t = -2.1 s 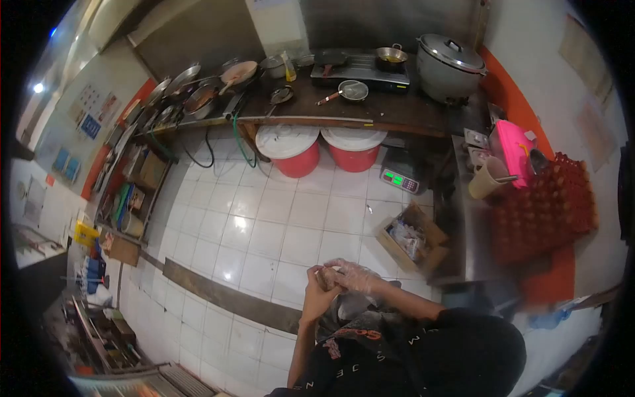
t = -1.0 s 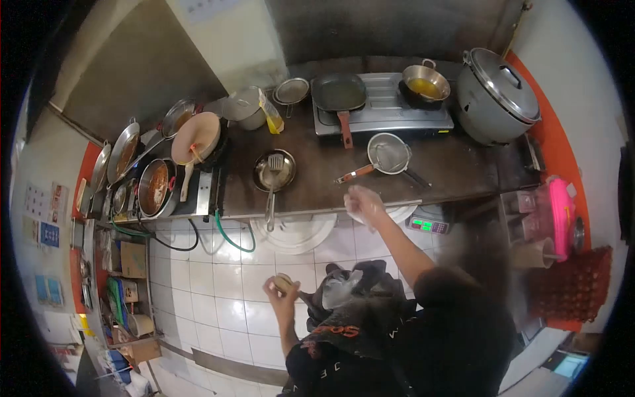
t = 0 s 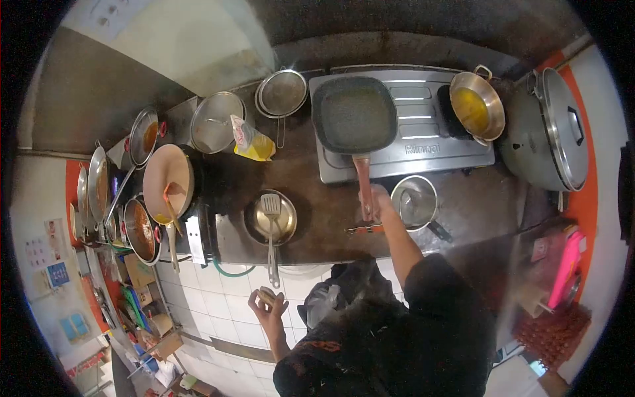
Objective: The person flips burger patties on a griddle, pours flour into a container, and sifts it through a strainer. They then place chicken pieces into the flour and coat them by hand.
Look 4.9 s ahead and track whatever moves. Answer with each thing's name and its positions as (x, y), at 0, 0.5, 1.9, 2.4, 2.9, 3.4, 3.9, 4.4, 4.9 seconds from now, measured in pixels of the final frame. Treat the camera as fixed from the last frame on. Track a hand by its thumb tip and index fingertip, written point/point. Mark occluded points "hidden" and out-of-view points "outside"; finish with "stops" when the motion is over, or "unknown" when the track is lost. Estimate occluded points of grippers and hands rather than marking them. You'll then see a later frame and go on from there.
round burger patty: (267, 295) (265, 305) (287, 298) (290, 299) (292, 301) (291, 305) (292, 303) stops
round burger patty: (264, 299) (272, 308) (305, 309) (308, 311) (310, 312) (310, 316) (310, 314) stops
left hand: (281, 296)/(259, 291) (285, 307)/(267, 300) (314, 306)/(303, 302) (316, 307)/(306, 304) (319, 309)/(308, 305) stops
right hand: (359, 191)/(360, 194) (364, 190)/(365, 188) (358, 190)/(362, 187) (356, 187)/(360, 194) (382, 182)/(389, 175) (351, 190)/(367, 190) (350, 192)/(366, 191) (357, 188)/(371, 190) (350, 191)/(365, 193)

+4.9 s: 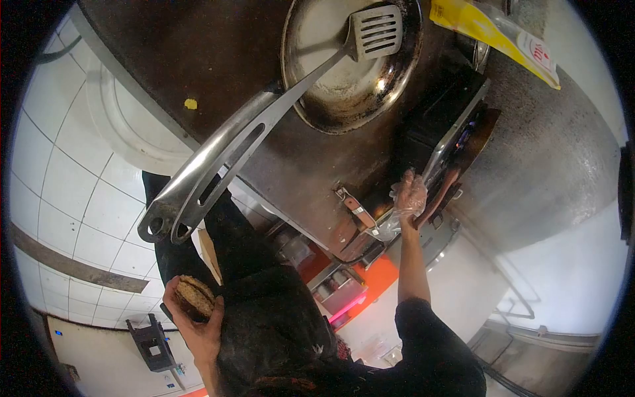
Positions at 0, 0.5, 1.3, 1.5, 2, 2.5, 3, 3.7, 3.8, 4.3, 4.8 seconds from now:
round burger patty: (197, 295) (198, 295) (314, 332) (415, 338) (471, 158) (486, 139) stops
round burger patty: (192, 302) (192, 302) (279, 322) (376, 326) (446, 326) (450, 289) (466, 149) (476, 154) stops
left hand: (218, 303)/(177, 278) (217, 304)/(177, 277) (315, 332)/(292, 309) (402, 341)/(417, 315) (462, 339)/(481, 317) (463, 311)/(500, 284) (446, 325)/(481, 308) (194, 339)/(164, 335) (190, 336)/(161, 331) (157, 326)/(128, 314) (92, 336)/(81, 327)
right hand: (409, 170)/(405, 184) (409, 171)/(405, 183) (377, 288)/(363, 274) (402, 321)/(379, 298) (481, 173)/(474, 168) (478, 292)/(464, 266) (476, 173)/(473, 169) (489, 164)/(484, 160) (489, 170)/(486, 165) (423, 348)/(423, 328) unknown

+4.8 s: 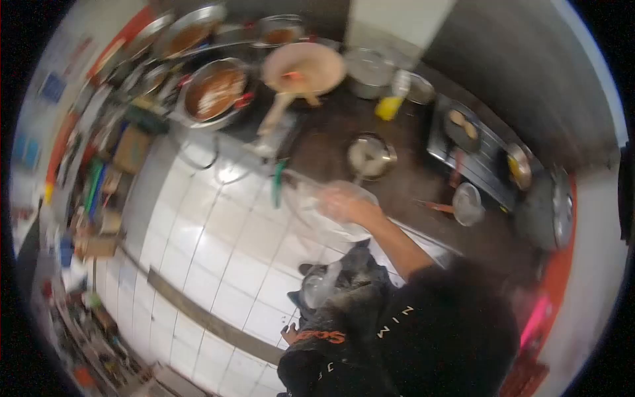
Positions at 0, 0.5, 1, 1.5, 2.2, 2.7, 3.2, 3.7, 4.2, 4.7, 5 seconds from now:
shallow crumb-covered metal tray: hidden hidden (115, 69) (115, 69) (115, 69) (115, 69) (115, 69) (105, 78) (104, 78) (102, 71) (101, 70)
left hand: (294, 321)/(286, 322) (210, 290)/(208, 290) (187, 297)/(188, 301) (123, 256)/(123, 259) (68, 157)/(70, 160) (63, 139)/(64, 140) (84, 84)/(87, 85) (104, 78)/(107, 80) (106, 80)/(108, 82) (104, 76)/(105, 78) (104, 74)/(106, 76)
right hand: (320, 211)/(312, 197) (209, 232)/(210, 222) (125, 210)/(129, 204) (88, 188)/(93, 181) (80, 138)/(85, 132) (79, 95)/(86, 91) (114, 70)/(116, 72) (118, 66)/(124, 63) (122, 67)/(128, 65) (122, 72)/(125, 71) (122, 72)/(125, 70)

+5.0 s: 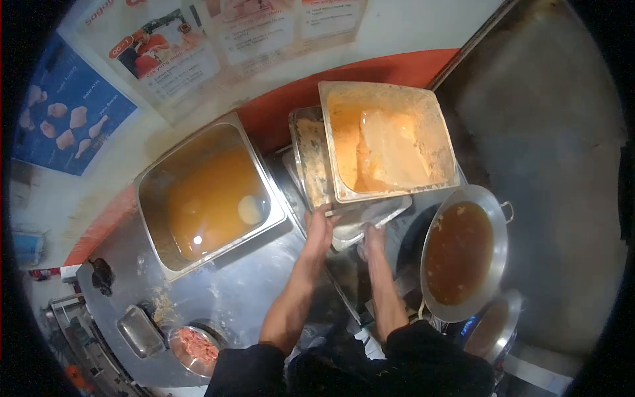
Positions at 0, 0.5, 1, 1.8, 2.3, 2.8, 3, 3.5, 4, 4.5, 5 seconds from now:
steel container of orange breading: (389, 139) (386, 126) (390, 133) (380, 157) (393, 163) (393, 163) (393, 163) (393, 163) (393, 163) (388, 154) (358, 151)
shallow crumb-covered metal tray: (317, 159) (320, 149) (333, 151) (333, 192) (352, 216) (352, 216) (352, 216) (352, 216) (352, 216) (355, 187) (325, 197)
steel container of white flour: (362, 216) (358, 244) (369, 256) (372, 251) (371, 250) (378, 242) (374, 246) (360, 290) (289, 347) (277, 328) (287, 346)
left hand: (328, 204)/(324, 197) (330, 190)/(324, 182) (336, 186)/(328, 180) (338, 212)/(317, 198) (343, 263)/(330, 252) (360, 246)/(345, 240) (359, 252)/(342, 244) (329, 301)/(313, 292) (235, 362)/(231, 349) (222, 357)/(198, 346) (221, 365)/(200, 363)
right hand: (366, 224)/(372, 215) (367, 283)/(372, 277) (376, 298)/(378, 295) (378, 291)/(374, 287) (373, 281)/(371, 278) (389, 274)/(385, 269) (390, 280)/(385, 274) (402, 332)/(377, 324) (348, 361)/(342, 352) (378, 204)/(383, 201) (343, 214)/(353, 203)

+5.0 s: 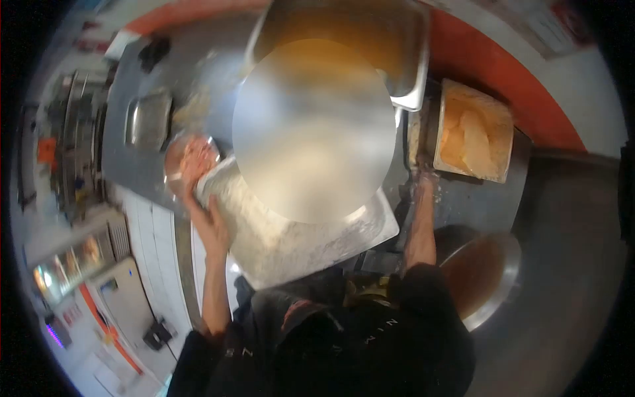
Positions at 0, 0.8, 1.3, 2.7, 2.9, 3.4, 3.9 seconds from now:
steel container of orange breading: (474, 131) (427, 143) stops
steel container of white flour: (298, 226) (261, 223) (240, 232) (248, 233) (246, 235) (255, 231) (255, 229)
left hand: (214, 195)/(193, 178) (231, 252)/(214, 225) (213, 247)/(204, 219) (216, 247)/(204, 221) (216, 248)/(202, 222) (218, 247)/(207, 220) (218, 247)/(207, 220)
right hand: (419, 165)/(431, 165) (262, 180)/(295, 155) (242, 214)/(251, 191) (302, 202)/(318, 184) (261, 215)/(278, 208) (319, 182)/(326, 165) (252, 192)/(252, 190)

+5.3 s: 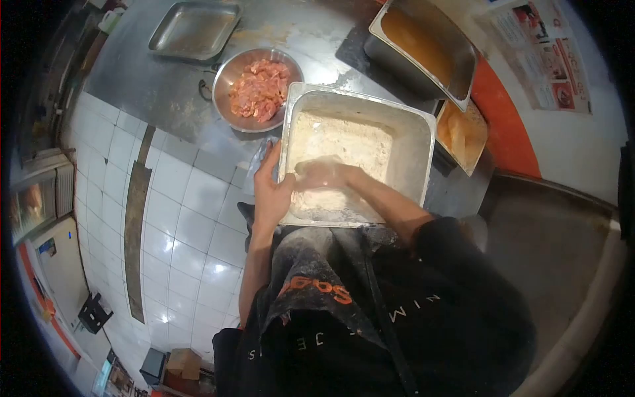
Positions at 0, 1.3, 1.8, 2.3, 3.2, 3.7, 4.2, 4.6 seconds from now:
steel container of white flour: (355, 157) (357, 160) (358, 163) (356, 161) (313, 177) (313, 177) hidden hidden
left hand: (287, 175)/(280, 142) (289, 171)/(288, 135) (288, 174)/(288, 136) (289, 170)/(288, 135) (198, 220)/(200, 202) (154, 186)/(156, 185) (154, 169)/(158, 171) (160, 122)/(160, 131)
right hand: (294, 189)/(305, 179) (372, 197)/(375, 197) (321, 181)/(328, 190) (332, 149)/(340, 142) (356, 199)/(369, 180) (132, 193)/(129, 175) (171, 123)/(179, 110) (173, 111)/(182, 98)

